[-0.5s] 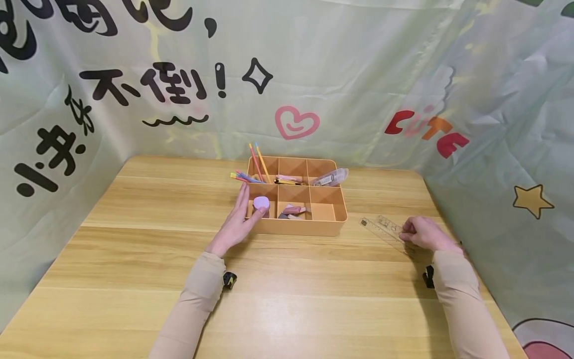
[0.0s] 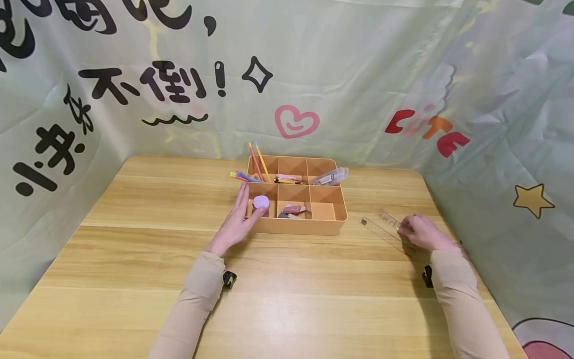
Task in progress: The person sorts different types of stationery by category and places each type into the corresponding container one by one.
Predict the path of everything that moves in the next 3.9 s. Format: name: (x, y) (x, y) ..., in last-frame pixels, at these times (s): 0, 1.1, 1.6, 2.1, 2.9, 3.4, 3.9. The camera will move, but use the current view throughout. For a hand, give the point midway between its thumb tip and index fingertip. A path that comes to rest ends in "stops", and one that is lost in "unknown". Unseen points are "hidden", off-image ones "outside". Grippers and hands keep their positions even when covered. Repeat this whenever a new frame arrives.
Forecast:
clear plastic ruler: (395, 221) (364, 199) (343, 206) (335, 206) (331, 209) (337, 207) (337, 207)
right hand: (407, 231) (375, 204) (354, 207) (340, 207) (337, 212) (345, 200) (387, 209)

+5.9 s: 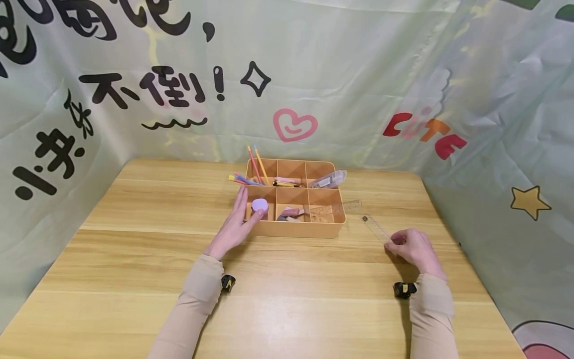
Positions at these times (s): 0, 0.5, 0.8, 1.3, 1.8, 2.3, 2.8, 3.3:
clear ruler with dark sticker: (378, 230) (380, 227) (382, 221) (391, 202) (381, 194) (358, 201) (339, 210) hidden
right hand: (395, 246) (395, 243) (398, 233) (406, 218) (400, 210) (380, 213) (362, 217) unknown

